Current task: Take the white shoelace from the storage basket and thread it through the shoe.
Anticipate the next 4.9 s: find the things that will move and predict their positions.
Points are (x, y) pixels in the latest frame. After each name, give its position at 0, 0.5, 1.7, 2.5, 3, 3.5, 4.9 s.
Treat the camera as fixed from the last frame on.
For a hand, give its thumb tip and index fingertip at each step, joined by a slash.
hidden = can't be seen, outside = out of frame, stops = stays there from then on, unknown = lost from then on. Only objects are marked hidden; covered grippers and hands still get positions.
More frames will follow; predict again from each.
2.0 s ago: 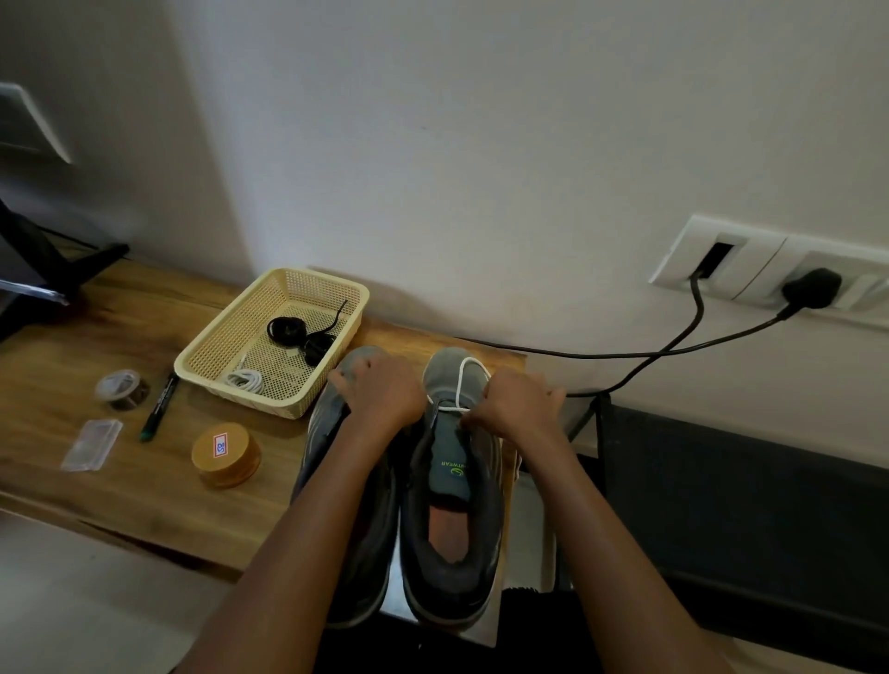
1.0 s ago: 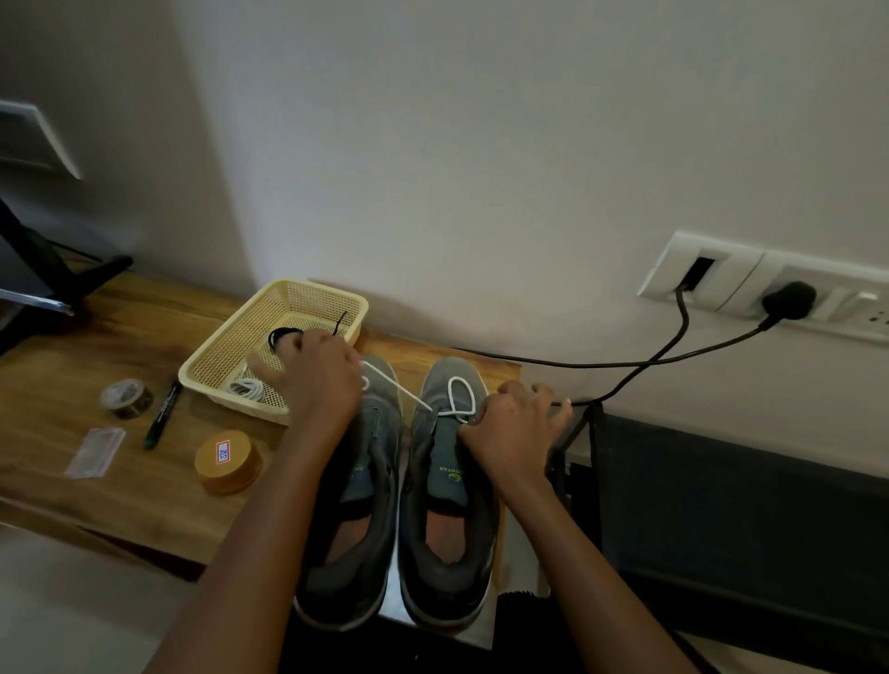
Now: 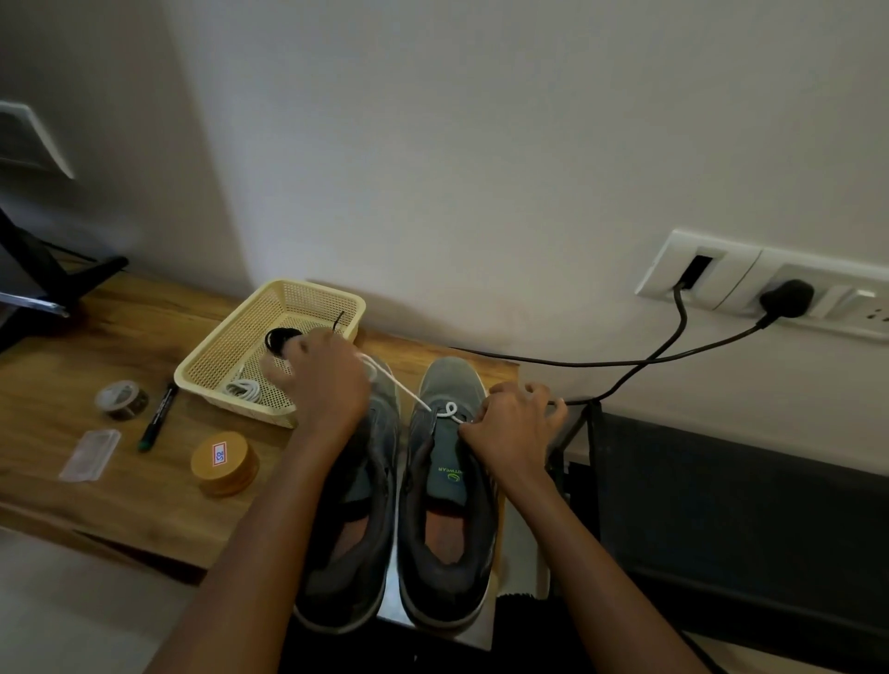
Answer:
white shoelace: (433, 407) (439, 412) (475, 457) (524, 451) (535, 468) (464, 445) (427, 465)
left hand: (349, 356)/(344, 349) (357, 316)/(358, 316) (431, 142)/(452, 137) (557, 73)/(559, 96) (639, 71)/(589, 144) (426, 289)/(430, 350) (411, 420)/(409, 435)
right hand: (472, 417)/(484, 415) (495, 384)/(497, 407) (596, 280)/(581, 272) (704, 129)/(718, 121) (741, 87)/(745, 76) (559, 305)/(560, 297) (441, 415)/(436, 419)

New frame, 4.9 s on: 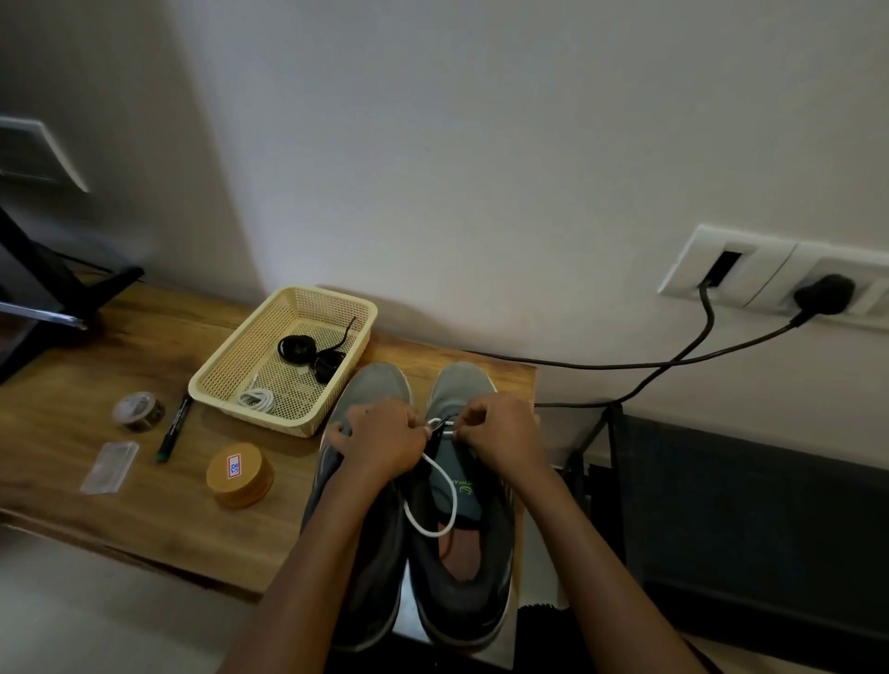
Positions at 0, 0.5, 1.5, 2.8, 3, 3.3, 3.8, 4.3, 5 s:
white shoelace: (442, 475) (443, 473) (427, 419) (437, 425) (447, 427) (411, 421) (452, 428) (410, 423) (403, 418)
left hand: (425, 429)/(423, 446) (427, 424)/(423, 444) (405, 415)/(417, 416) (433, 413)/(431, 416) (432, 416)/(429, 423) (366, 389)/(366, 391) (437, 421)/(439, 415) (385, 385)/(387, 359) (335, 385)/(339, 385)
right hand: (456, 424)/(450, 427) (455, 420)/(450, 432) (459, 418)/(453, 430) (444, 418)/(439, 417) (471, 427)/(477, 426) (468, 430)/(490, 423) (474, 429)/(493, 420) (481, 424)/(489, 425) (484, 430)/(493, 404)

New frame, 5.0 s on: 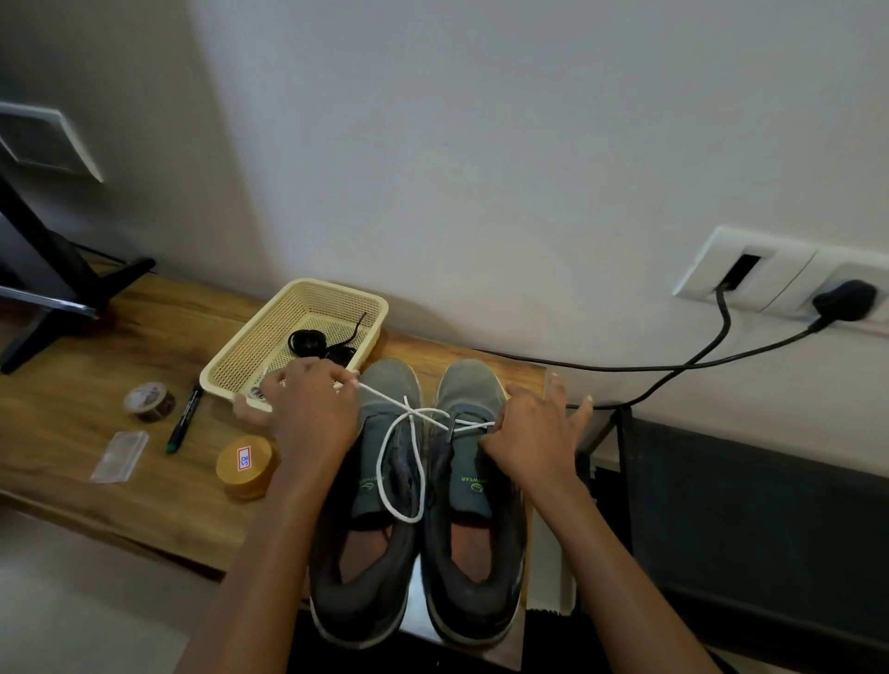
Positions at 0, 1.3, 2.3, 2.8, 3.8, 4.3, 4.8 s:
white shoelace: (414, 414) (448, 419) (450, 382) (448, 399) (479, 420) (457, 419) (475, 416)
left hand: (347, 380)/(351, 380) (433, 384)/(443, 375) (441, 339)/(451, 320) (337, 306)/(370, 304) (472, 368)/(479, 363) (338, 314)/(339, 310) (464, 380)/(465, 384)
right hand: (495, 429)/(504, 403) (471, 394)/(466, 400) (442, 362)/(442, 352) (478, 394)/(479, 394) (477, 366)/(475, 360) (519, 381)/(517, 403) (478, 427)/(502, 432)

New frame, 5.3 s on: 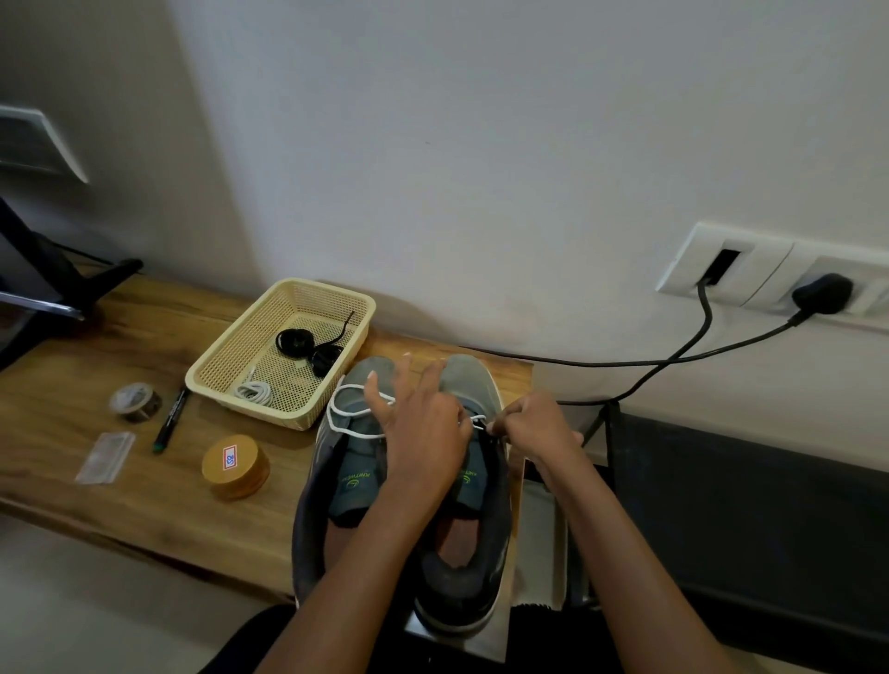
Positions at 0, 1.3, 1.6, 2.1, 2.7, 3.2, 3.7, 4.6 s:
white shoelace: (358, 413) (358, 409) (360, 409) (355, 407) (354, 407) (359, 408) (360, 409) (466, 422)
left hand: (467, 411)/(463, 419) (472, 424)/(473, 423) (470, 421)/(473, 421) (464, 417)/(467, 412) (468, 421)/(473, 423) (462, 426)/(476, 418) (470, 423)/(476, 422) (449, 420)/(464, 410)
right hand: (489, 416)/(489, 425) (486, 428)/(480, 418) (486, 430)/(477, 420) (484, 427)/(478, 421) (486, 429)/(479, 422) (483, 434)/(479, 426) (480, 427)/(481, 426) (489, 419)/(487, 415)

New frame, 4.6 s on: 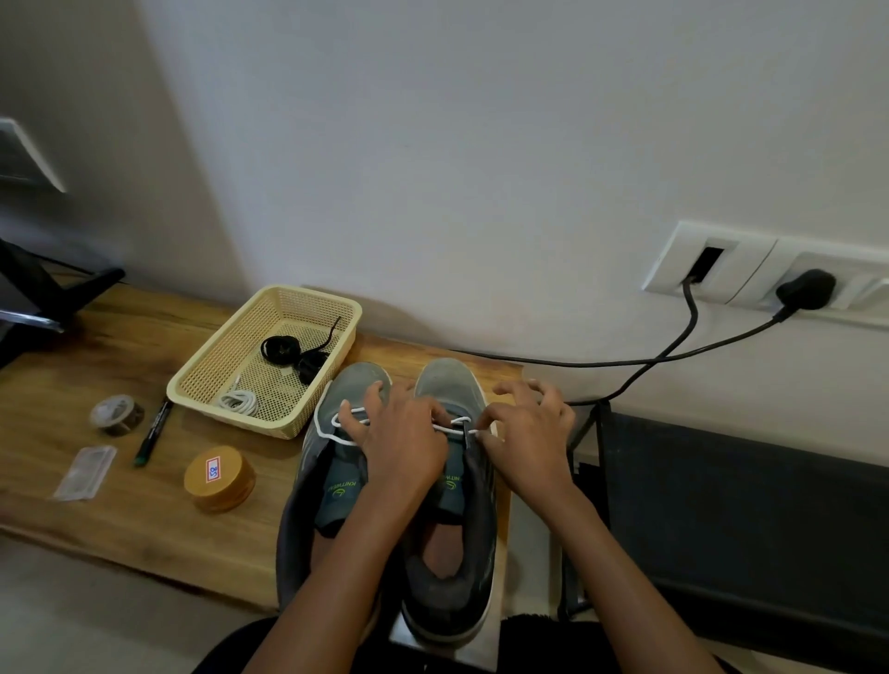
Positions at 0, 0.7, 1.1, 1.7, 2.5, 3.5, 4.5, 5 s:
left hand: (435, 425)/(450, 415) (403, 423)/(395, 430) (395, 415)/(386, 428) (414, 418)/(409, 432) (412, 414)/(402, 423) (442, 295)/(443, 285) (450, 344)/(470, 362) (441, 416)/(411, 435)
right hand: (476, 423)/(474, 419) (474, 425)/(468, 420) (544, 414)/(538, 414) (536, 413)/(531, 411) (488, 417)/(488, 421) (499, 336)/(484, 333) (439, 336)/(433, 330) (477, 366)/(469, 354)

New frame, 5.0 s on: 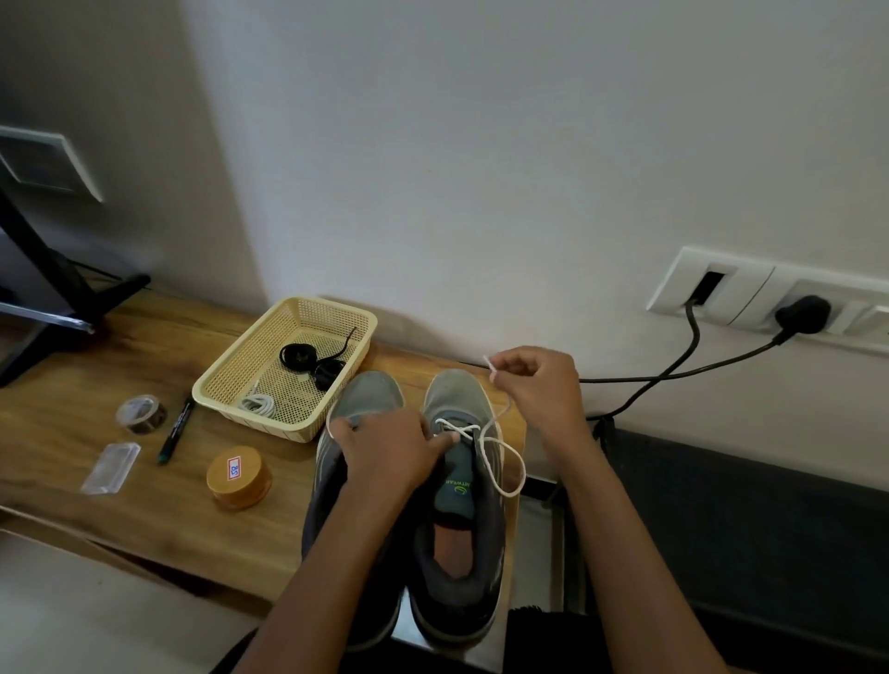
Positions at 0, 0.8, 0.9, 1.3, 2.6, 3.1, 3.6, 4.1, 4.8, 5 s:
white shoelace: (481, 436) (439, 433) (438, 433) (436, 433) (424, 435) (451, 434) (442, 435) (428, 435) (445, 435) (446, 433)
left hand: (454, 424)/(424, 441) (418, 431)/(409, 447) (418, 433)/(409, 452) (414, 430)/(407, 455) (330, 387)/(332, 391) (429, 433)/(422, 436) (403, 425)/(409, 419) (373, 402)/(370, 416) (417, 434)/(405, 445) (421, 419)/(409, 432)
right hand: (489, 377)/(483, 365) (447, 436)/(442, 439) (445, 435)/(440, 439) (443, 436)/(442, 437) (458, 449)/(477, 408) (463, 452)/(476, 459) (466, 452)/(474, 458) (467, 452)/(472, 460) (470, 444)/(477, 456) (466, 442)/(477, 455)

